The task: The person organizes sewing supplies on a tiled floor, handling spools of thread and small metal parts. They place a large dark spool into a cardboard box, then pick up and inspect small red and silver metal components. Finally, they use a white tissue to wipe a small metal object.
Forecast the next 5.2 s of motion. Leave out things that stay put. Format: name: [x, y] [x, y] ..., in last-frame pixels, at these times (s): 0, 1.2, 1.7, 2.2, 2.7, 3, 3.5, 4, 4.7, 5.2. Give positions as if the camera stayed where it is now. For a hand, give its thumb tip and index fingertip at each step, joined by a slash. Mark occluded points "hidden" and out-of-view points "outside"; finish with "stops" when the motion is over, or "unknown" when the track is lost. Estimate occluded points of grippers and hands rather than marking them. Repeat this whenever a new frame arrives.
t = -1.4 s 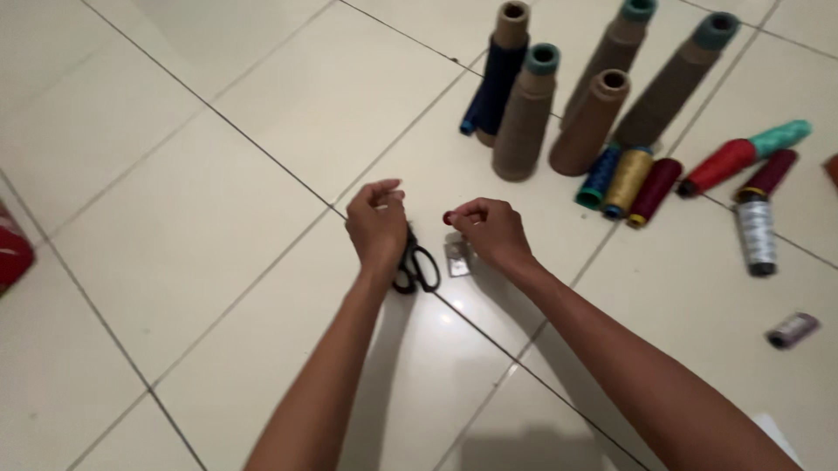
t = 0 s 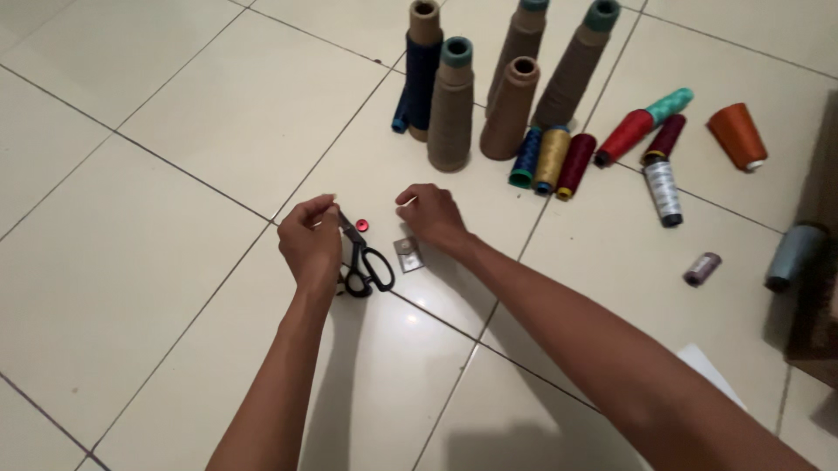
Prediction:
red bobbin: hidden [538, 299] [546, 281] [558, 261] [555, 260] [562, 256] [577, 243] [584, 241] hidden hidden
silver metal bobbin case: hidden hidden [547, 283] [560, 263] [555, 262] [563, 259] [570, 251] [582, 254] [592, 226] [582, 228]
left hand: [332, 208]/[331, 201] [525, 247]/[530, 243] [541, 299]/[522, 281] [563, 269]/[559, 256] [563, 274]/[556, 257] [573, 271]/[564, 252] [573, 259]/[565, 240] [589, 262]/[575, 244] [612, 229]/[588, 215] [600, 233]/[575, 219]
right hand: [400, 211]/[402, 205] [540, 315]/[540, 291] [548, 292]/[546, 282] [563, 261]/[555, 256] [563, 262]/[552, 254] [566, 258]/[556, 247] [582, 252]/[578, 233] [594, 243]/[590, 225] [634, 205]/[629, 191] [721, 173]/[706, 160]

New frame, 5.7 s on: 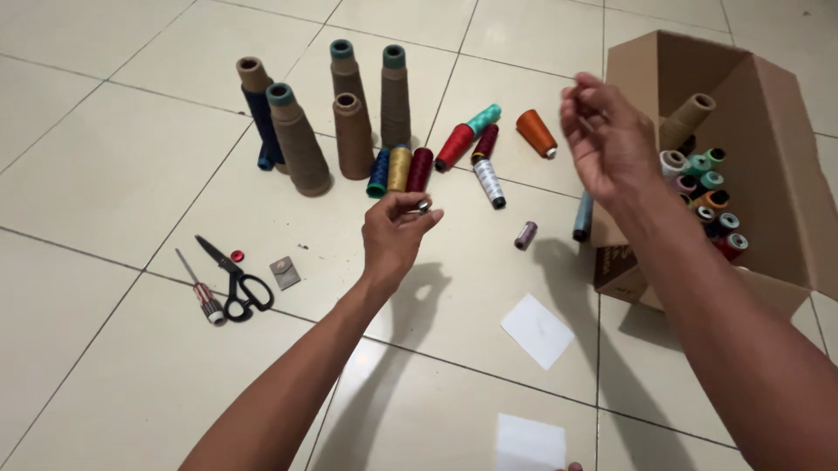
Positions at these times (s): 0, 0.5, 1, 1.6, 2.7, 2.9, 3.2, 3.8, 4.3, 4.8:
red bobbin: hidden hidden [445, 214] [446, 203] [443, 92] [443, 39] outside outside [371, 15] [366, 7]
silver metal bobbin case: [424, 207] [444, 211] [416, 264] [405, 264] stops
left hand: [440, 211]/[426, 196] [442, 210]/[443, 199] [416, 263]/[411, 262] [420, 197]/[422, 197] [442, 106]/[440, 86] [433, 46]/[428, 31] outside outside [340, 15]/[346, 8] [352, 19]/outside
right hand: [582, 90]/[579, 82] [496, 143]/[481, 134] [447, 218]/[442, 209] [456, 206]/[453, 190] [448, 75]/[442, 81] [493, 16]/[463, 19] outside [404, 6]/outside [382, 30]/[356, 1] [392, 62]/[381, 64]

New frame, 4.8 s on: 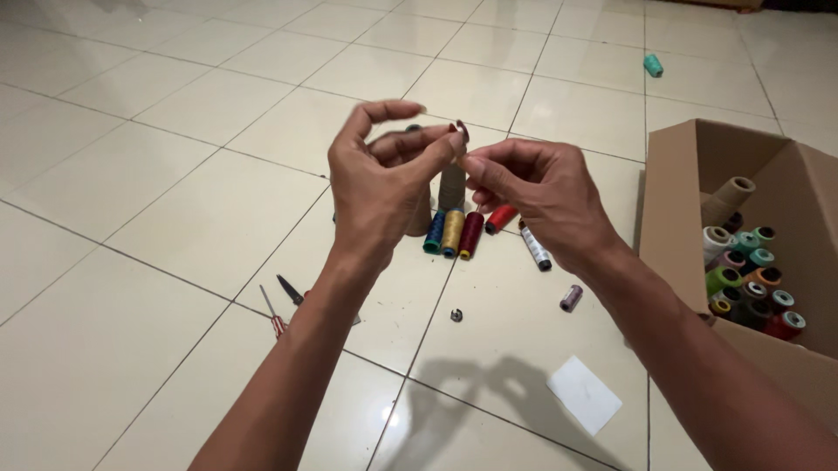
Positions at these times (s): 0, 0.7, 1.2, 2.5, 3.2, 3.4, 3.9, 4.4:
red bobbin: [460, 132] [471, 183] [458, 163] [396, 239] [399, 219] [397, 221] [453, 242] [461, 180]
left hand: [451, 142]/[417, 110] [455, 193]/[421, 140] [444, 170]/[401, 128] [401, 241]/[366, 213] [392, 222]/[359, 198] [399, 226]/[363, 198] [446, 249]/[415, 210] [447, 186]/[410, 154]
right hand: [473, 165]/[462, 163] [473, 156]/[467, 156] [471, 178]/[468, 190] [416, 250]/[420, 252] [410, 245]/[415, 249] [411, 242]/[417, 240] [455, 214]/[457, 210] [452, 210]/[449, 212]

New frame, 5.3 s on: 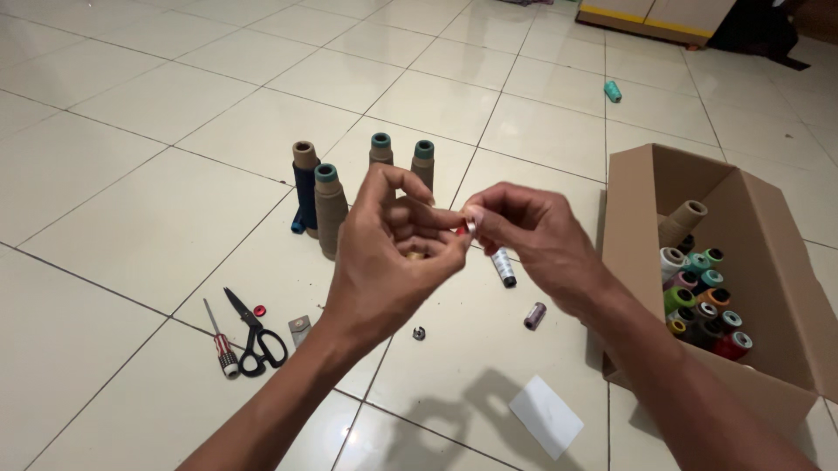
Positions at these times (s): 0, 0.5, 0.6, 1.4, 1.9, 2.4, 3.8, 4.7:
red bobbin: [466, 226] [445, 223] [445, 229] [447, 227] [429, 229] hidden [285, 305] [281, 306]
left hand: [462, 237]/[425, 199] [452, 233]/[418, 200] [453, 235]/[422, 201] [440, 234]/[407, 208] [425, 229]/[403, 210] [374, 240]/[366, 225] [238, 359]/[211, 359] [226, 338]/[217, 331]
right hand: [470, 212]/[461, 219] [461, 242]/[464, 240] [463, 244]/[467, 238] [464, 240]/[466, 237] [440, 234]/[427, 219] [390, 237]/[375, 228] [284, 310]/[286, 301] [303, 307]/[305, 294]

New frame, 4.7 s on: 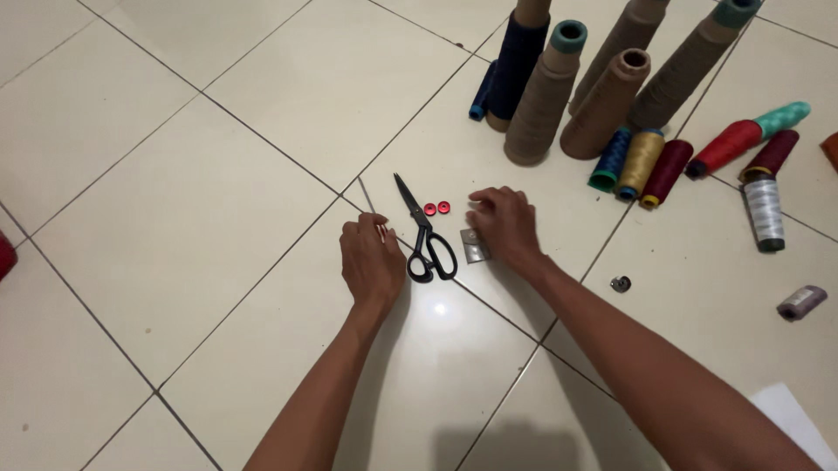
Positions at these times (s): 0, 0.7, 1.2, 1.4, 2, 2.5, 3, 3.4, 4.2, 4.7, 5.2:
black scissors: [424, 229] [418, 228] [405, 231] stops
red-handled screwdriver: [378, 224] [377, 231] [362, 232] [358, 233] [360, 229] [360, 229] [361, 223] [364, 228] [361, 236] stops
small silver needle packet: [474, 245] [471, 246] [447, 250] stops
left hand: [390, 234]/[382, 223] [451, 278]/[443, 237] [426, 285]/[412, 245] [422, 287]/[407, 247] [427, 285]/[410, 241] [425, 285]/[409, 240] [406, 267]/[379, 230] [370, 252]/[358, 227] [392, 221]/[387, 197] [510, 240]/[497, 238] [604, 281]/[605, 272]
right hand: [469, 216]/[473, 200] [486, 261]/[484, 235] [450, 275]/[444, 251] [449, 272]/[445, 246] [443, 237]/[429, 215] [441, 246]/[429, 225] [459, 277]/[448, 256] [484, 270]/[473, 245] [591, 266]/[588, 255] [662, 270]/[657, 266] [707, 293]/[700, 289]

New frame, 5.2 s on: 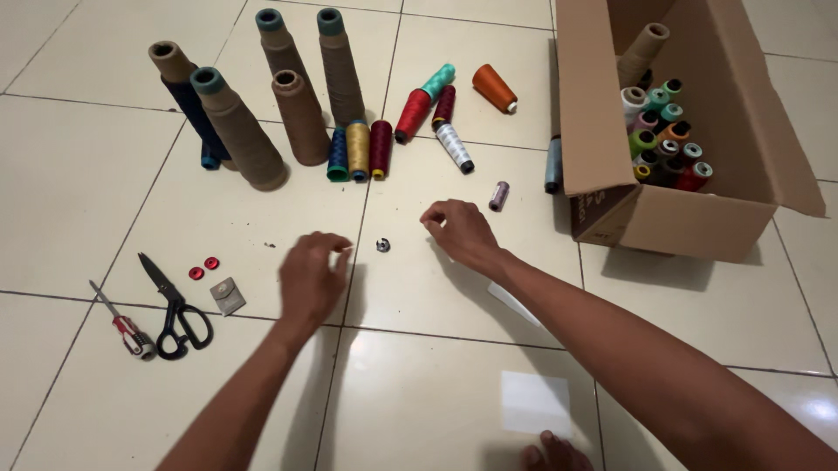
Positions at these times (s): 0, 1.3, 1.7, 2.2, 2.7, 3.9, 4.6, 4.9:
silver metal bobbin case: [382, 245] [411, 213] [404, 76] outside outside outside outside outside
white tissue: [516, 302] [502, 251] [483, 20] outside outside outside outside outside
left hand: [347, 252]/[345, 246] [423, 215]/[413, 205] [416, 85]/[406, 52] outside outside [447, 9]/outside [409, 23]/outside [403, 7]/outside
right hand: [428, 223]/[426, 223] [494, 238]/[506, 240] [487, 14]/[487, 21] outside outside outside/[428, 3] [423, 15]/[397, 8] outside

